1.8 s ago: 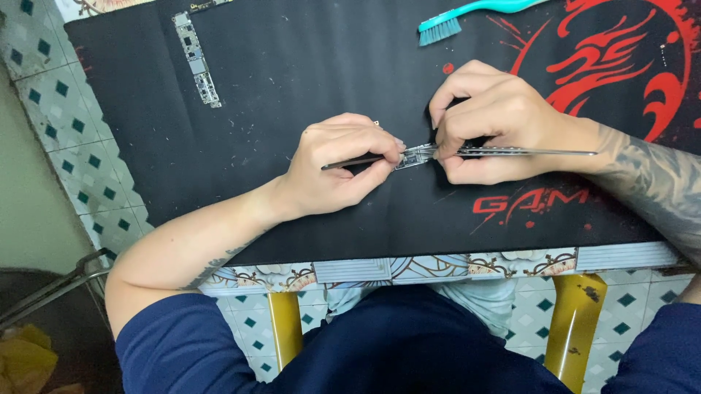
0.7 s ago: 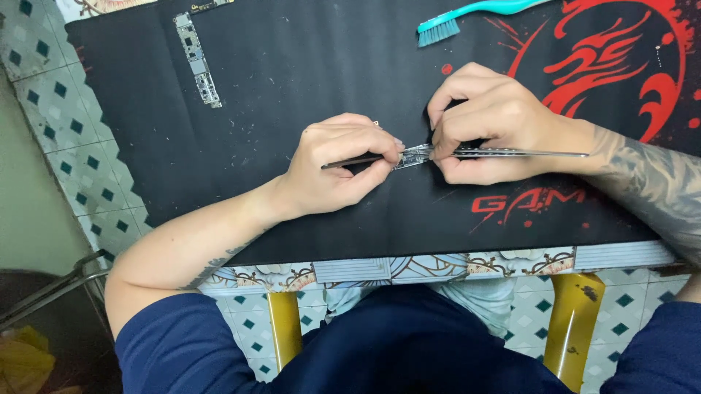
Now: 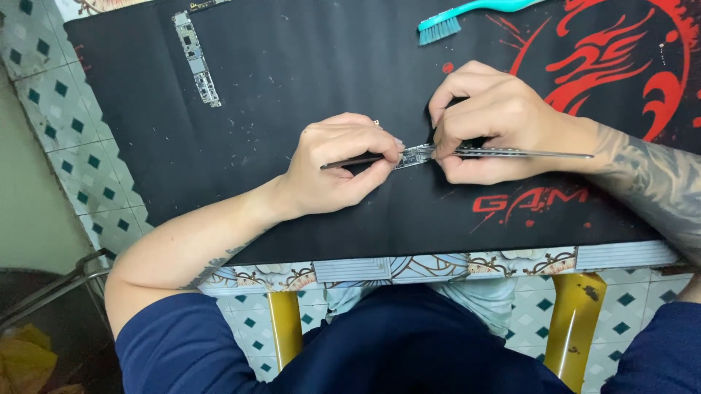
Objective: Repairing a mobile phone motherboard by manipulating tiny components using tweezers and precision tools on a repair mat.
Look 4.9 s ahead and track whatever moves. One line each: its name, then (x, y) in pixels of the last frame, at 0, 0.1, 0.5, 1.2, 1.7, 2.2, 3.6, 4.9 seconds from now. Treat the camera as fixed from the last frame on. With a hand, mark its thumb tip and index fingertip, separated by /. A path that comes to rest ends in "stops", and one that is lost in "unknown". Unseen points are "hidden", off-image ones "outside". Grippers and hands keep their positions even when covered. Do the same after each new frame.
black tweezers: (365, 160) (364, 160) (365, 178) (337, 139) (359, 159) stops
silver tweezers with holes: (504, 152) (505, 150) (476, 152) (507, 148) (501, 156) (498, 157) stops
phone motherboard: (423, 153) (423, 152) (418, 152) (412, 142) stops
left hand: (394, 151)/(393, 162) (396, 152)/(394, 160) (397, 159)/(396, 165) (380, 136)/(373, 146) (391, 161)/(387, 164) (389, 158)/(389, 163) stops
right hand: (432, 160)/(451, 163) (433, 158)/(452, 163) (420, 157)/(423, 140) (433, 151)/(451, 149) (433, 159)/(443, 164) (433, 160)/(440, 165) (431, 165)/(439, 168) (434, 164)/(449, 168)

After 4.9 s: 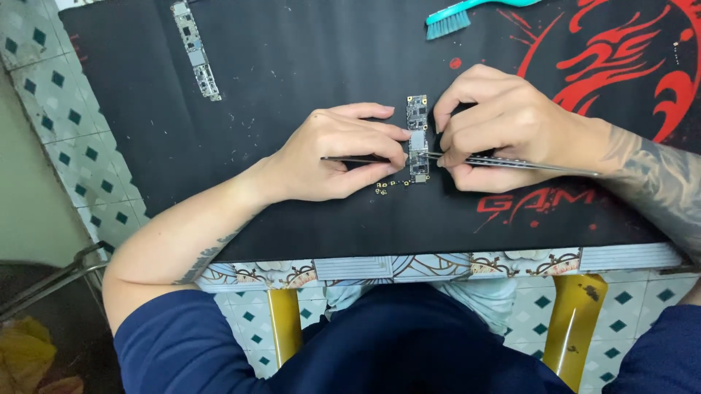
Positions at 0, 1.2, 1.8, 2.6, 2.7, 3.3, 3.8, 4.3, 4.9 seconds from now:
right hand: (440, 164)/(455, 169) (443, 164)/(463, 169) (437, 167)/(453, 169) (438, 164)/(461, 167) (438, 163)/(464, 166) (438, 164)/(463, 167) (435, 162)/(467, 168) stops

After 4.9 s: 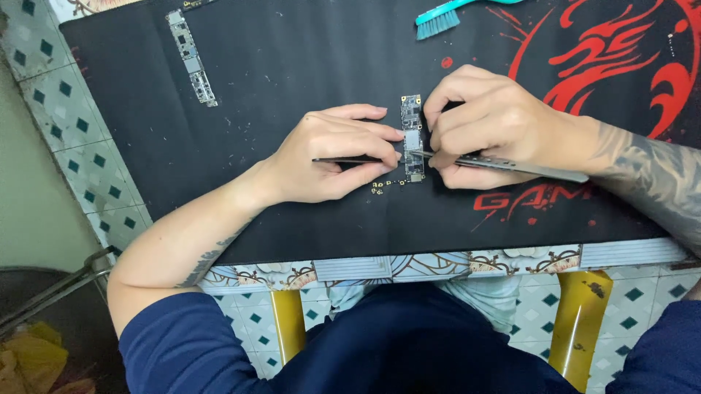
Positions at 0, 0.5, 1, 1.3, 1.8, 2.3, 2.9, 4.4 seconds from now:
black tweezers: (359, 160) (358, 160) (345, 147) (324, 120) (315, 118) (326, 118) (325, 117) (323, 107)
silver tweezers with holes: (499, 165) (503, 166) (492, 117) (455, 142) (467, 162) (447, 187) (465, 169) (462, 161)
phone motherboard: (413, 140) (412, 140) (412, 142) (413, 153) (412, 139) (409, 136) (404, 152) (417, 139)
left hand: (389, 160)/(392, 166) (390, 162)/(392, 164) (391, 154)/(386, 154) (367, 114)/(366, 115) (350, 97)/(348, 100) (359, 101)/(358, 109) (357, 100)/(357, 108) (358, 94)/(353, 91)
right hand: (429, 166)/(458, 171) (431, 170)/(459, 173) (431, 105)/(418, 105) (421, 138)/(409, 141) (417, 163)/(426, 155) (400, 177)/(408, 166) (436, 158)/(416, 153) (410, 157)/(435, 144)

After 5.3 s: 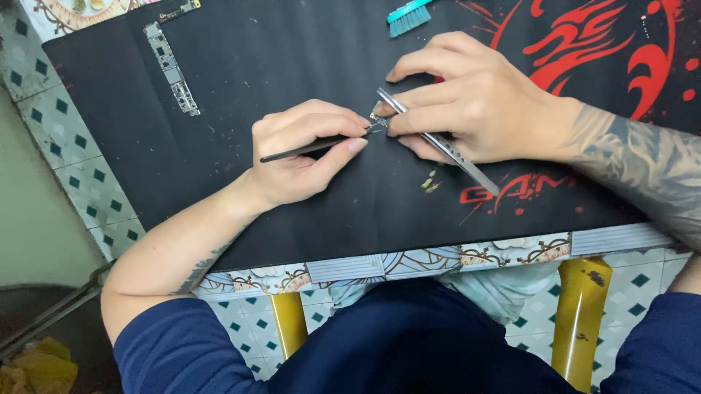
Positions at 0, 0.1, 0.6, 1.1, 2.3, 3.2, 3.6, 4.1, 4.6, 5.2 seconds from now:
black tweezers: (320, 144) (316, 141) (328, 138) (312, 131) (363, 132) stops
silver tweezers with holes: (437, 140) (434, 137) (432, 125) (511, 95) (499, 152) (487, 168) stops
phone motherboard: (386, 118) (406, 130) (409, 136) (409, 152) (405, 133) stops
left hand: (362, 136)/(360, 131) (360, 133)/(357, 128) (357, 123)/(360, 124) (361, 128)/(355, 122) (395, 139)/(388, 130) stops
right hand: (395, 130)/(394, 126) (388, 138)/(403, 121) (387, 143)/(397, 110) (446, 76)/(428, 73) (414, 157)/(439, 159) (411, 155)/(443, 164) (411, 150)/(447, 162) (412, 152)/(446, 163) (412, 152)/(447, 165) (413, 158)/(444, 166)

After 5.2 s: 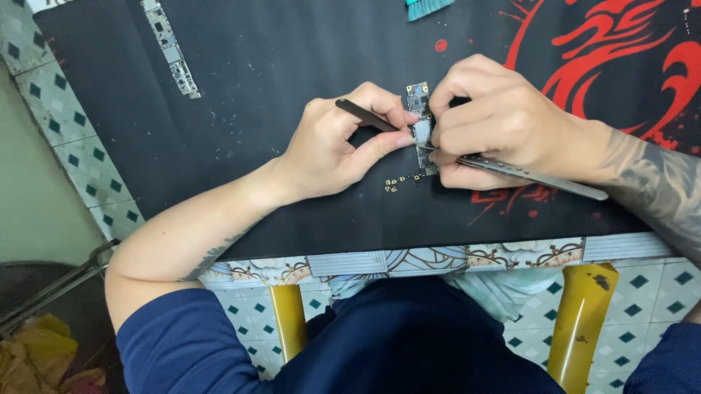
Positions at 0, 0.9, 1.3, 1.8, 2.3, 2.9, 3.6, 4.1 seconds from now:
black tweezers: (376, 120) (377, 120) (377, 120) (377, 122) (377, 121) (377, 121) (377, 121) (345, 93)
silver tweezers with holes: (510, 171) (510, 167) (509, 173) (509, 175) (510, 169) (511, 179) (509, 186) (535, 120)
left hand: (407, 134)/(402, 124) (407, 134)/(402, 125) (408, 135)/(401, 124) (409, 135)/(403, 124) (408, 134)/(403, 124) (408, 134)/(403, 124) (408, 134)/(403, 124) (393, 108)/(379, 103)
right hand: (427, 153)/(459, 163) (426, 153)/(459, 160) (426, 152)/(459, 161) (426, 152)/(460, 163) (425, 150)/(458, 160) (426, 159)/(459, 167) (428, 166)/(463, 168) (439, 113)/(439, 100)

